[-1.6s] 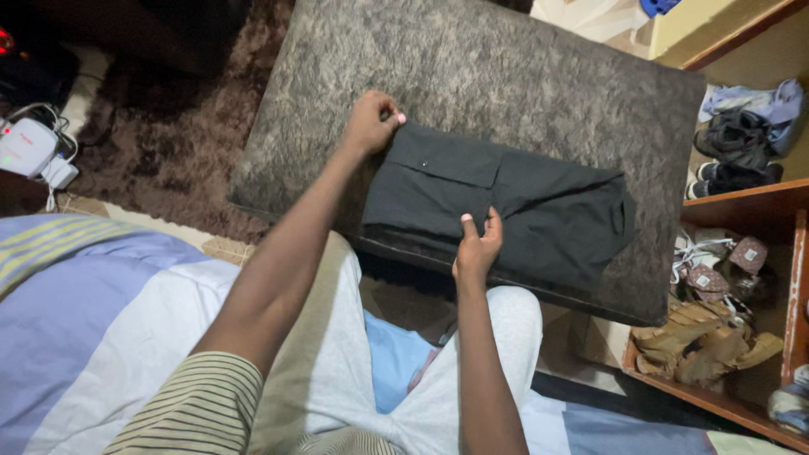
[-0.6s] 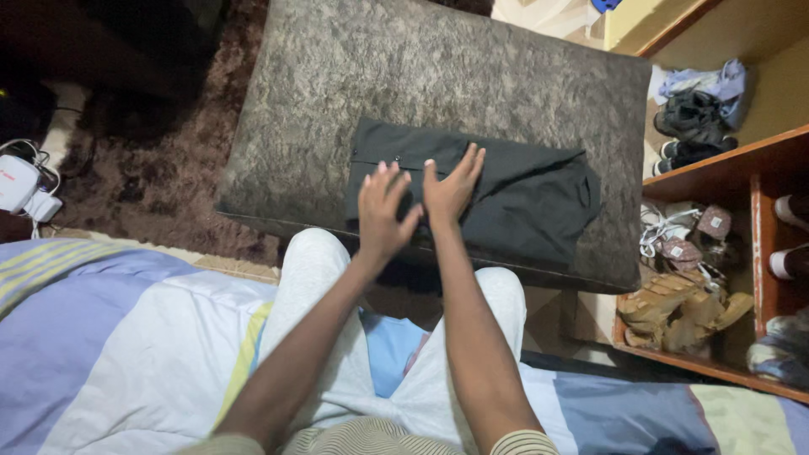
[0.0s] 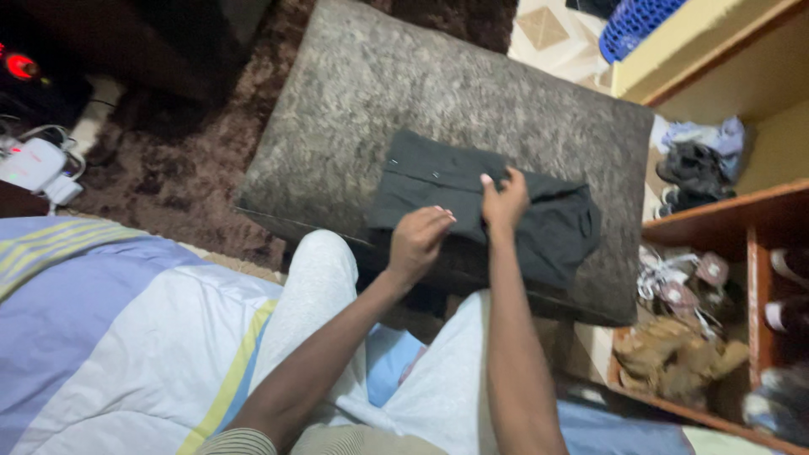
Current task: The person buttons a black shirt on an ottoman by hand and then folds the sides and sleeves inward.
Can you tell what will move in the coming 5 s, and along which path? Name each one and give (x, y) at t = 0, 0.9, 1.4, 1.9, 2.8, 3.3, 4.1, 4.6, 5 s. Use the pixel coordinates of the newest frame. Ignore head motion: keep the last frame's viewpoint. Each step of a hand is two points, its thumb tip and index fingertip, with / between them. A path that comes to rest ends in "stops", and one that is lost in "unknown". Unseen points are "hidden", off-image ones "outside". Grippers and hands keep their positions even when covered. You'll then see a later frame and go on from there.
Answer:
left hand: (444, 231)/(449, 218) (421, 139)/(408, 150) (423, 150)/(420, 130) (439, 171)/(430, 142) (435, 245)/(437, 217) (434, 248)/(439, 220) (448, 270)/(461, 231) (455, 179)/(451, 159) (407, 167)/(374, 143)
right hand: (485, 182)/(507, 173) (369, 254)/(370, 206) (426, 181)/(448, 151) (451, 198)/(467, 191) (484, 238)/(500, 226) (489, 240)/(498, 226) (496, 164)/(506, 157) (459, 182)/(472, 156) (439, 185)/(471, 162)

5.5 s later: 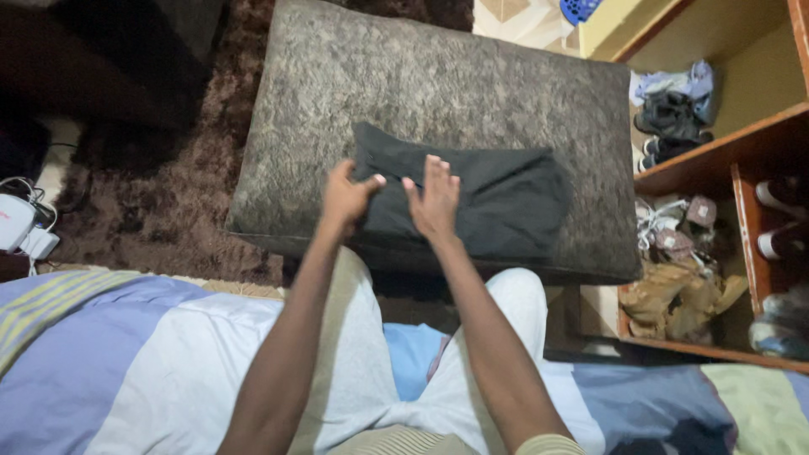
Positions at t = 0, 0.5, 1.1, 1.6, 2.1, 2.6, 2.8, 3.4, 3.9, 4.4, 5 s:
black button-up shirt: (458, 195) (443, 188) (452, 201) (452, 196) (451, 195) (458, 195) (444, 199) (414, 209) (422, 233) (425, 195) (411, 223)
left hand: (381, 180)/(361, 165) (446, 170)/(427, 148) (410, 254)/(421, 210) (405, 258)/(407, 225) (444, 163)/(424, 135) (434, 176)/(413, 143) (401, 226)/(380, 215) (382, 253)/(377, 218) (391, 252)/(387, 227) (397, 166)/(370, 144) (376, 227)/(361, 206)
right hand: (407, 183)/(433, 157) (471, 183)/(429, 165) (492, 237)/(505, 223) (495, 244)/(518, 221) (445, 187)/(462, 152) (483, 190)/(517, 180) (489, 202)/(511, 191) (423, 250)/(422, 253) (436, 258)/(435, 261) (465, 194)/(484, 181) (450, 229)/(441, 224)

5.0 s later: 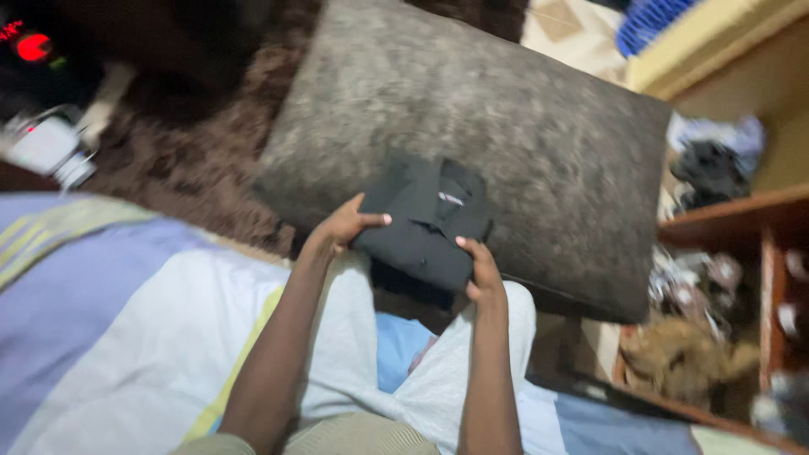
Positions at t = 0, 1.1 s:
black button-up shirt: (425, 224) outside
left hand: (388, 217)/(379, 196) (66, 433)/outside
right hand: (462, 238)/(454, 232) (198, 394)/(193, 377)

